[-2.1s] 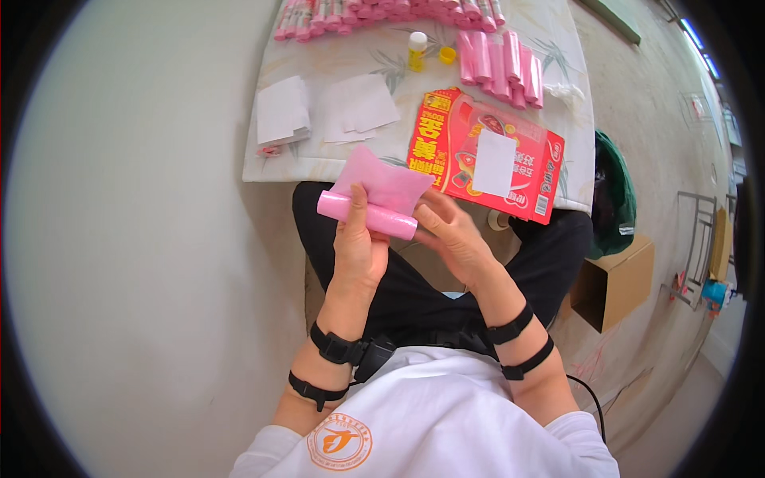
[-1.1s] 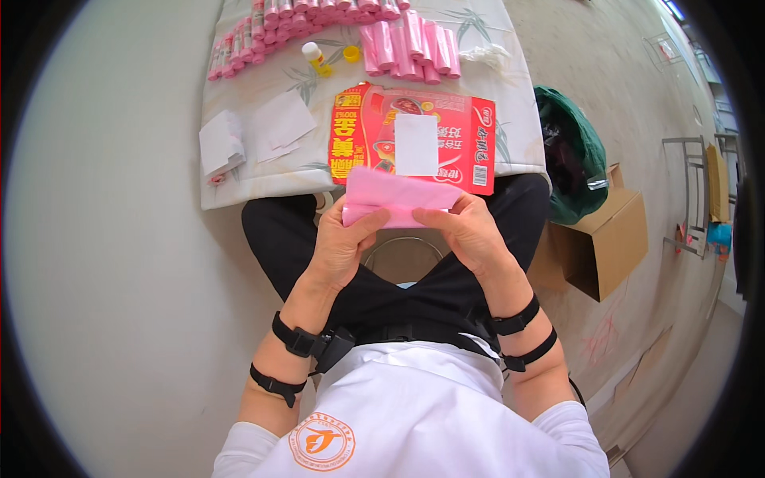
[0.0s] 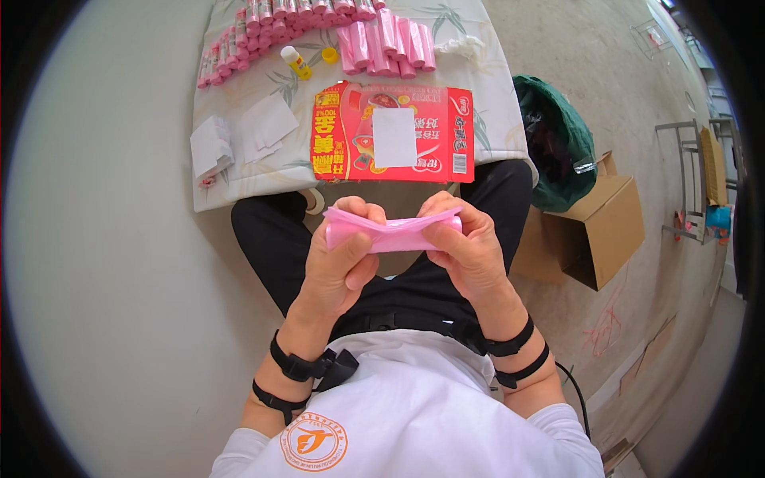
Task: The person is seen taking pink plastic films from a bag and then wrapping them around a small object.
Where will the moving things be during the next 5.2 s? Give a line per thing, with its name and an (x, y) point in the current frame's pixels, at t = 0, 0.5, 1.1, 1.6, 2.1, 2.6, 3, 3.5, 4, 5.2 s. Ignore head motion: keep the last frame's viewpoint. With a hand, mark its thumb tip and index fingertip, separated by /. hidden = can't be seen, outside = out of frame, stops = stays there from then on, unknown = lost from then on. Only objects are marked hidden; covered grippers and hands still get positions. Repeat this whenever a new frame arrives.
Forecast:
roll of pink plastic bags: (393, 234) (389, 243) (377, 263) (375, 252) (382, 219) (391, 198) (393, 160) (394, 153) stops
left hand: (361, 226)/(355, 218) (378, 236)/(361, 229) (368, 261)/(345, 245) (364, 244)/(343, 233) (367, 204)/(356, 206) (377, 199)/(374, 189) (384, 167)/(378, 156) (382, 155)/(379, 145) stops
right hand: (429, 226)/(429, 216) (411, 251)/(423, 229) (419, 261)/(415, 251) (431, 252)/(417, 237) (424, 232)/(429, 180) (418, 191)/(414, 189) (417, 165)/(418, 149) (412, 156)/(415, 145) (414, 157)/(415, 145) (434, 171)/(415, 173)

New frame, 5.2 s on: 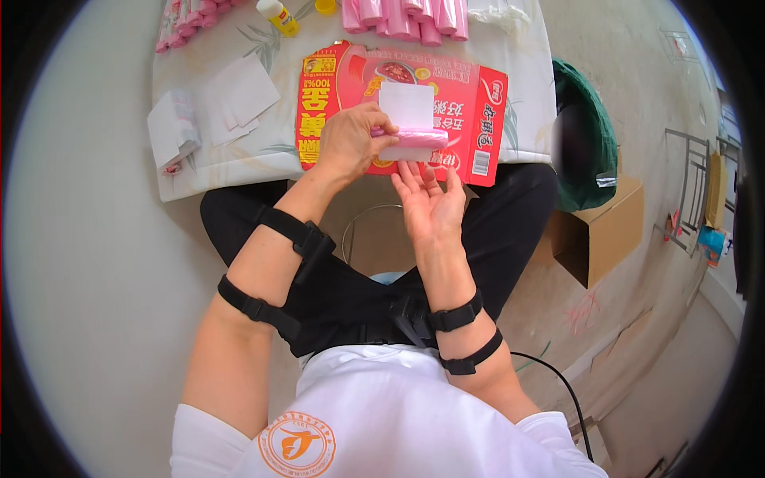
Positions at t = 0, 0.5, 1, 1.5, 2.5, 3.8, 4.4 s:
roll of pink plastic bags: (404, 139) (404, 139) (403, 140) (404, 139) (402, 124) (402, 116) (470, 43)
white-backed printed paper label: (405, 119) (405, 119) (405, 119) (405, 119) (408, 111) (402, 108) (480, 49)
left hand: (393, 141)/(391, 129) (394, 143)/(392, 131) (395, 141)/(392, 132) (392, 144)/(389, 132) (392, 130)/(386, 124) (407, 166)/(405, 146) (399, 169)/(385, 133)
right hand: (450, 166)/(427, 166) (451, 167)/(421, 167) (449, 163)/(420, 164) (452, 160)/(421, 152) (422, 153)/(415, 126) (417, 123)/(414, 112) (501, 89)/(542, 56)

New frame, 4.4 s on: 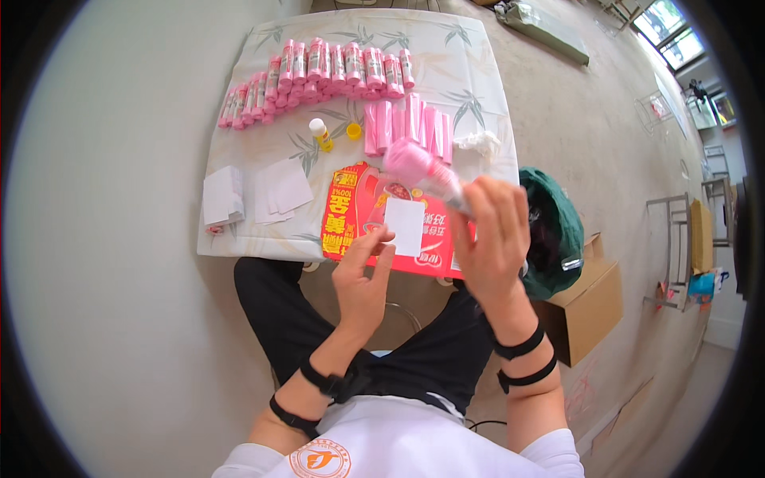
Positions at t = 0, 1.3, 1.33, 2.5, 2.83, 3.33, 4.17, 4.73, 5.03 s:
roll of pink plastic bags: (438, 179) (321, 373) (321, 375) (344, 349) (351, 340) (344, 355) (365, 331) (373, 330) (375, 332)
white-backed printed paper label: (442, 183) (322, 375) (322, 378) (349, 355) (361, 342) (356, 359) (375, 342) (389, 339) (391, 341)
left hand: (398, 257)/(391, 232) (340, 409)/(308, 347) (340, 413)/(310, 353) (350, 348)/(337, 318) (359, 345)/(345, 325) (374, 363)/(352, 334) (352, 324)/(359, 290) (362, 324)/(360, 297) (365, 323)/(368, 302)
right hand: (456, 203)/(471, 183) (355, 373)/(354, 350) (358, 377)/(355, 355) (371, 369)/(506, 310) (382, 348)/(391, 295) (381, 369)/(380, 323) (395, 362)/(406, 319) (395, 370)/(448, 313) (398, 381)/(444, 328)

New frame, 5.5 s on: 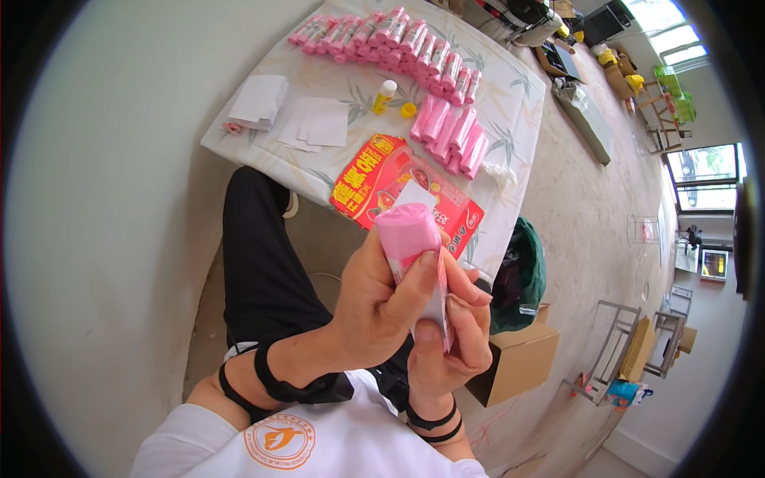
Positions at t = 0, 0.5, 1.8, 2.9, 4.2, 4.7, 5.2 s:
roll of pink plastic bags: (421, 275) (424, 277) (454, 276) (464, 276) (440, 243) (437, 243) (446, 260)
white-backed printed paper label: (428, 293) (432, 294) (452, 285) (460, 289) (440, 251) (438, 251) (447, 266)
left hand: (436, 259)/(440, 240) (430, 252)/(450, 246) (492, 280)/(484, 256) (489, 280)/(494, 259) (464, 194)/(461, 218) (459, 203)/(450, 216) (443, 284)/(454, 196)
right hand: (418, 327)/(440, 300) (406, 335)/(426, 307) (416, 312)/(434, 301) (436, 313)/(454, 294) (504, 244)/(408, 285) (402, 279)/(438, 252) (415, 294)/(445, 272)

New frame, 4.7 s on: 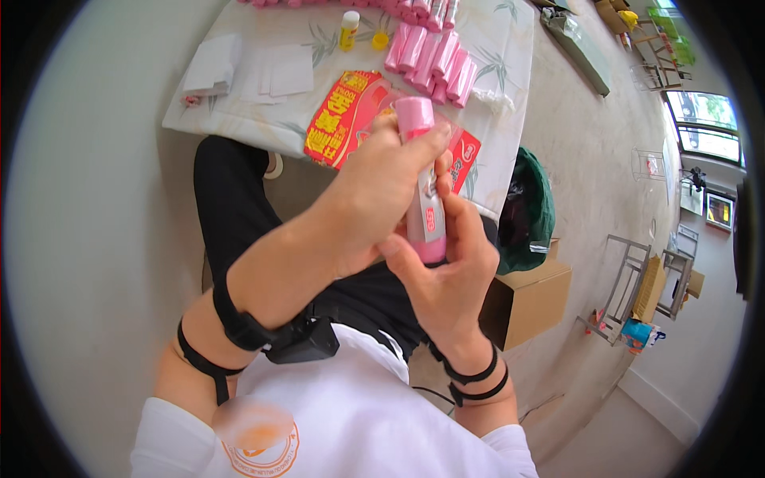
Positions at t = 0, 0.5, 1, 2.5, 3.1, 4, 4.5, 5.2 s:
roll of pink plastic bags: (424, 183) (437, 203) (403, 210) (381, 201) (394, 202) (411, 244) (410, 249) (414, 251)
white-backed printed paper label: (427, 192) (439, 211) (404, 218) (381, 209) (392, 208) (408, 253) stops
left hand: (446, 129)/(436, 147) (433, 239)/(437, 120) (408, 205)/(410, 156) (375, 182)/(405, 164) (396, 189)/(417, 154) (411, 233)/(412, 162) (408, 245)/(419, 163) (427, 346)/(438, 184)
right hand: (385, 232)/(428, 193) (404, 250)/(439, 218) (389, 259)/(400, 227) (392, 236)/(409, 224) (389, 247)/(412, 230) (431, 239)/(407, 203) (420, 242)/(419, 217) (412, 246)/(418, 218)

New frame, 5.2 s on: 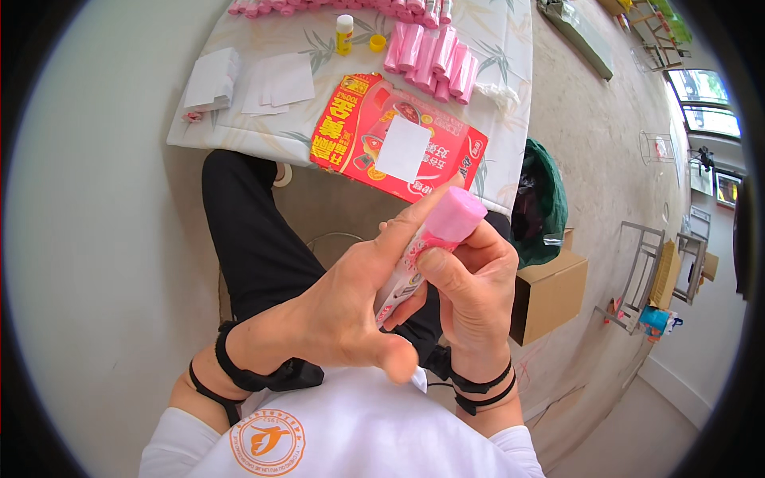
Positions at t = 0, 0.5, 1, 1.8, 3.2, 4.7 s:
roll of pink plastic bags: (421, 259) (441, 276) (452, 273) (452, 279) (389, 248) (368, 299)
white-backed printed paper label: (414, 268) (429, 290) (443, 286) (448, 284) (391, 247) (374, 298)
left hand: (436, 357)/(444, 188) (444, 321)/(458, 205) (461, 319)/(456, 189) (431, 319)/(446, 211) (377, 272)/(371, 226) (368, 313)/(350, 298)
right hand: (419, 255)/(424, 225) (423, 237)/(430, 229) (461, 212)/(435, 216) (471, 205)/(435, 228) (409, 267)/(451, 183) (385, 348)/(409, 254)

